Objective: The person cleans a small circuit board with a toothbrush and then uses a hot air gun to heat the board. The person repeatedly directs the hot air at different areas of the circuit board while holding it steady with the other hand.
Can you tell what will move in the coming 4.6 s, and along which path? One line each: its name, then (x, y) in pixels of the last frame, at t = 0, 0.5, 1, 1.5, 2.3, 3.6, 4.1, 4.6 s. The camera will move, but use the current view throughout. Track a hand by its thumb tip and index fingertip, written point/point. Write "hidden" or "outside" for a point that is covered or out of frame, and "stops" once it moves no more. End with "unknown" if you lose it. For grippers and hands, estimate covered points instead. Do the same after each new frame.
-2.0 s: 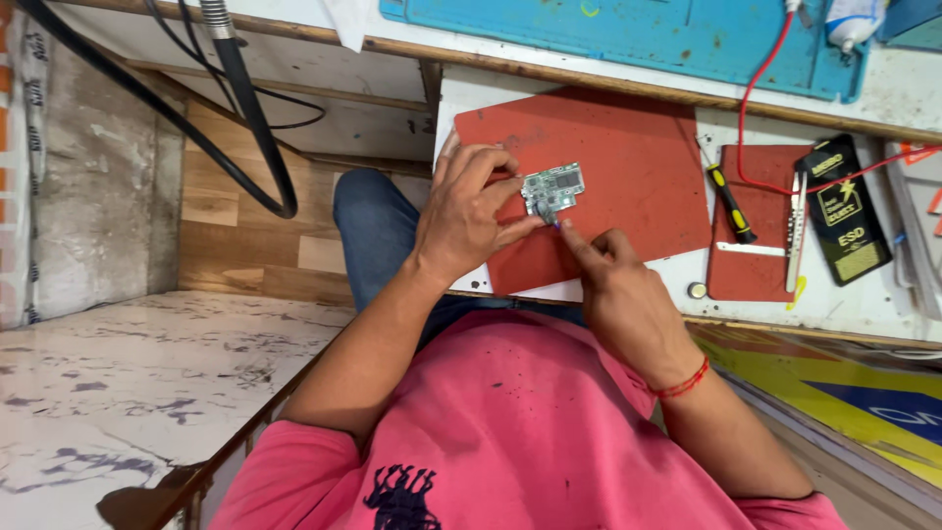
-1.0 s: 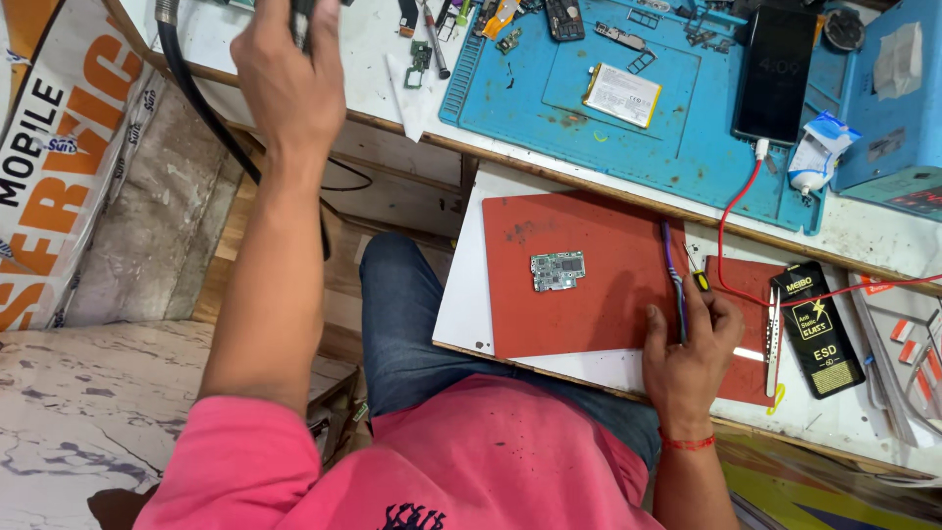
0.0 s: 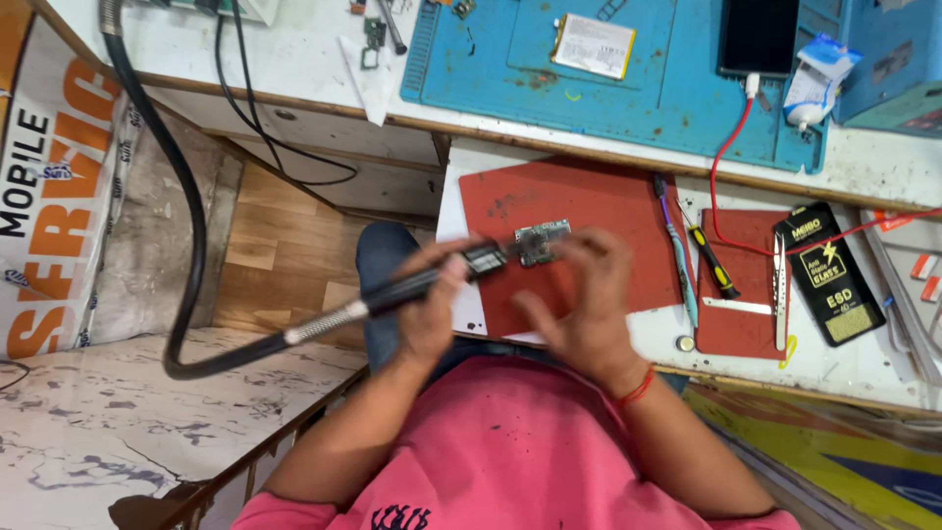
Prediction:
black hot air gun with hose: (434, 278) (436, 264) (449, 287) (454, 289) (445, 269) (452, 283) (462, 289) (462, 290)
left hand: (470, 267)/(480, 246) (469, 259)/(472, 237) (475, 272)/(478, 250) (474, 271)/(472, 250) (473, 260)/(471, 242) (486, 274)/(484, 252) stops
right hand: (526, 298)/(560, 255) (593, 274)/(605, 241) (577, 263)/(563, 220) (568, 252)/(571, 220) (605, 300)/(637, 256) (607, 252)/(614, 245) (601, 259)/(591, 216) (593, 258)/(587, 216)

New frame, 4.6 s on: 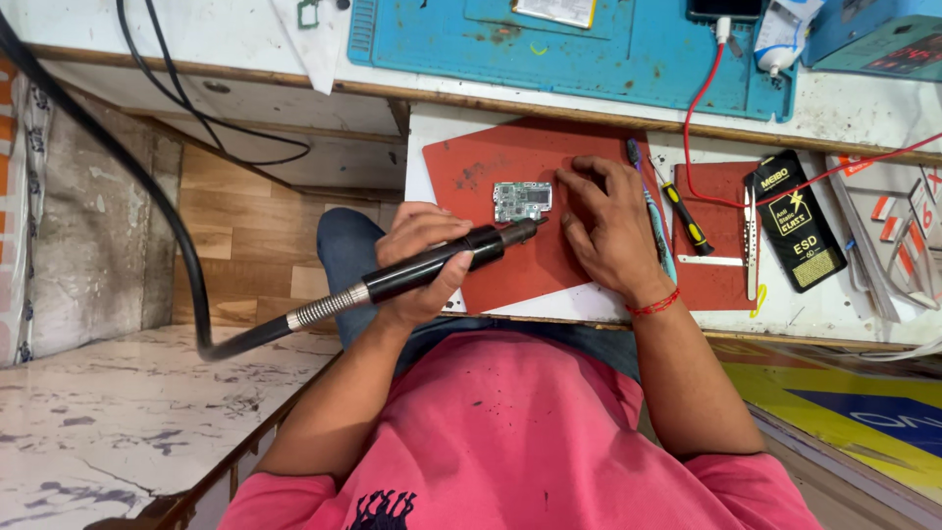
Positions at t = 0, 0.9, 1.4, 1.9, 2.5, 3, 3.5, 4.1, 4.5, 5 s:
black hot air gun with hose: (437, 262) (431, 249) (437, 248) (446, 260) (419, 240) (426, 250) (418, 240) (438, 258) (426, 239) (434, 259)
left hand: (464, 245)/(457, 222) (470, 239)/(461, 215) (475, 244)/(463, 215) (478, 251)/(469, 223) (450, 228)/(442, 204) (457, 241)/(451, 222) (455, 234)/(444, 212) (470, 249)/(458, 219) (468, 239)/(453, 207) (461, 244)/(451, 219)
right hand: (571, 219)/(563, 175) (556, 207)/(551, 171) (555, 212)/(555, 177) (559, 212)/(555, 176) (556, 212)/(551, 177) (551, 220)/(551, 173) (558, 209)/(551, 175) stops

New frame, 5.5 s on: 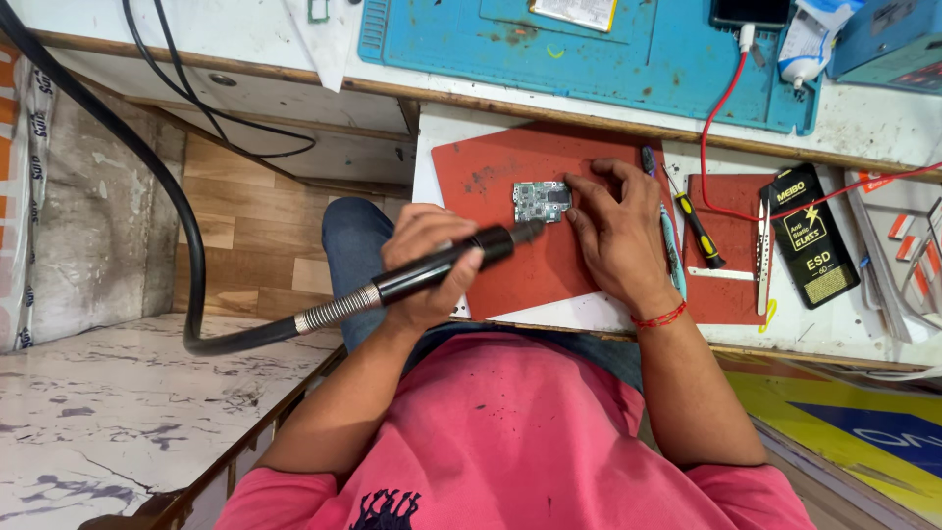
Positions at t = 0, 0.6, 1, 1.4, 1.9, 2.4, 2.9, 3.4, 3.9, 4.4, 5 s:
black hot air gun with hose: (446, 264) (442, 245) (440, 244) (458, 269) (454, 263) (451, 260) (421, 243) (431, 248) (432, 248) (448, 260) (437, 251)
left hand: (473, 246)/(462, 222) (482, 244)/(471, 216) (478, 239)/(469, 213) (489, 258)/(481, 229) (488, 250)/(475, 221) (483, 249)/(471, 222) (457, 234)/(447, 213) (471, 243)/(462, 223) (468, 237)/(456, 214) (486, 252)/(475, 224) (475, 243)/(464, 219)
right hand: (571, 214)/(568, 181) (571, 218)/(564, 184) (569, 214)/(567, 180) (573, 219)/(568, 183) (573, 215)/(573, 180) (574, 217)/(572, 183) (577, 210)/(578, 178) (573, 215)/(572, 173) (565, 202)/(562, 162) (565, 207)/(561, 170) (564, 206)/(561, 170)

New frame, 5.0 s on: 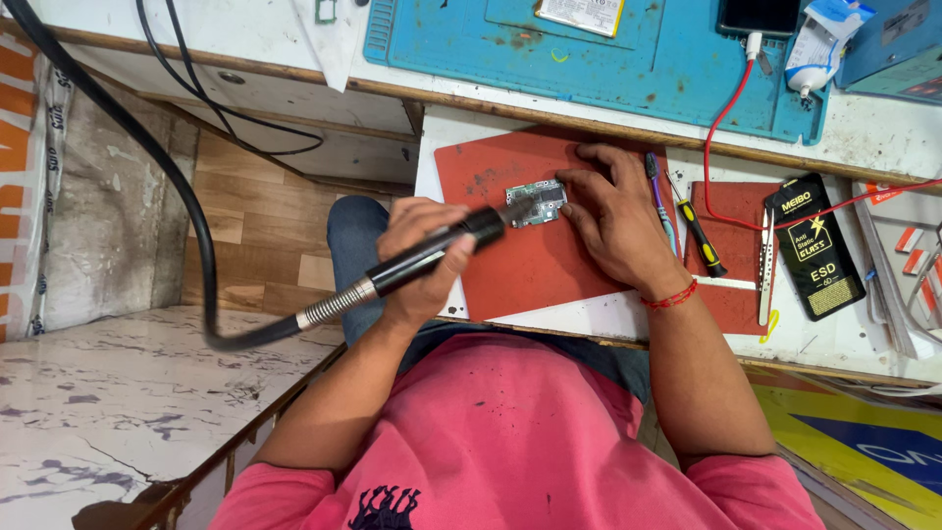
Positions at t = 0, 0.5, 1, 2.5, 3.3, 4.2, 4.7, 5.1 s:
black hot air gun with hose: (437, 252) (435, 251) (419, 245) (439, 264) (424, 265) (429, 266) (424, 259) (426, 268)
left hand: (474, 245)/(464, 220) (472, 244)/(460, 221) (458, 237)/(449, 219) (473, 253)/(461, 227) (466, 259)/(456, 235) (470, 256)/(455, 230) (467, 253)/(454, 229) (457, 249)/(442, 227)
right hand: (565, 209)/(563, 174) (564, 208)/(563, 173) (565, 206)/(566, 173) (565, 212)/(546, 172) (562, 214)/(542, 182) (560, 215)/(541, 182) (564, 214)/(546, 181) (562, 208)/(550, 178)

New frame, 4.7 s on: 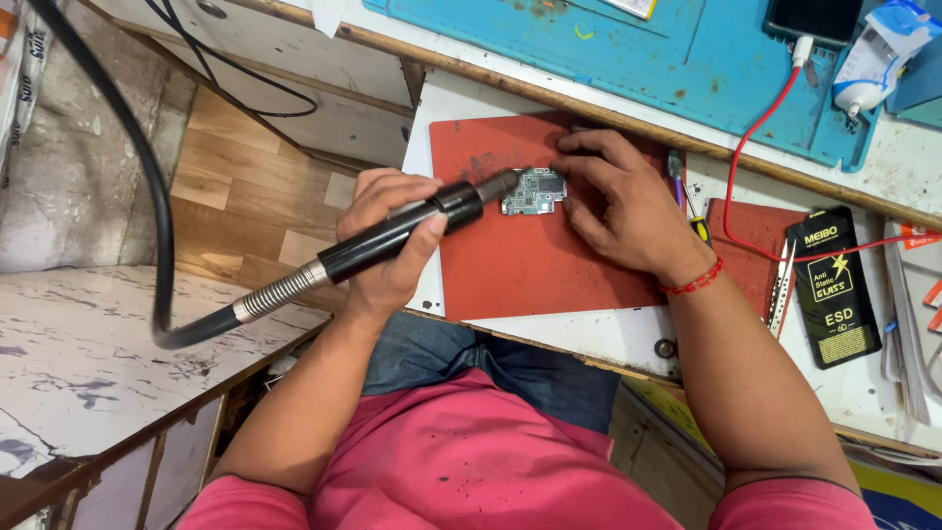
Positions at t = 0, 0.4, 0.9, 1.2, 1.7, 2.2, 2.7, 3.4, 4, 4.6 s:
black hot air gun with hose: (402, 231) (403, 242) (411, 232) (408, 233) (418, 247) (418, 249) (408, 249) (398, 241) (420, 261) (411, 241)
left hand: (454, 230)/(442, 201) (442, 224)/(429, 196) (459, 227)/(444, 193) (459, 232)/(449, 201) (461, 242)/(452, 207) (456, 235)/(448, 206) (445, 228)/(432, 204) (442, 228)/(429, 196) (465, 258)/(455, 222) (459, 244)/(448, 211)

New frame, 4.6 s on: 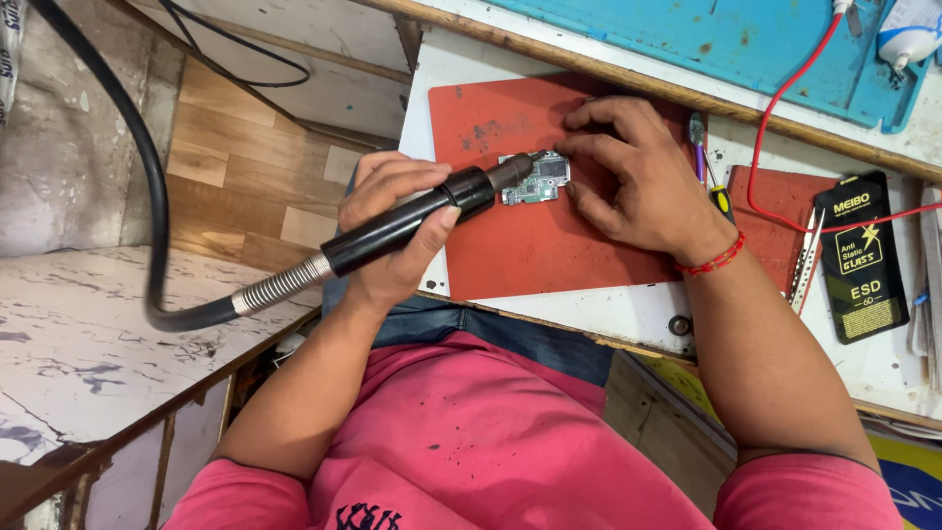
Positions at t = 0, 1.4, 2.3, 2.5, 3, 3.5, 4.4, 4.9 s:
small green circuit board: (536, 177) (548, 163) (543, 161) stops
black hot air gun with hose: (411, 221) (396, 220) (396, 220) (405, 228) (413, 229) (410, 234) (408, 230) (413, 240)
left hand: (462, 223)/(449, 188) (446, 217)/(435, 188) (446, 213)/(429, 181) (450, 212)/(433, 180) (457, 220)/(440, 184) (457, 231)/(448, 199) (459, 221)/(445, 187) (453, 222)/(440, 190)

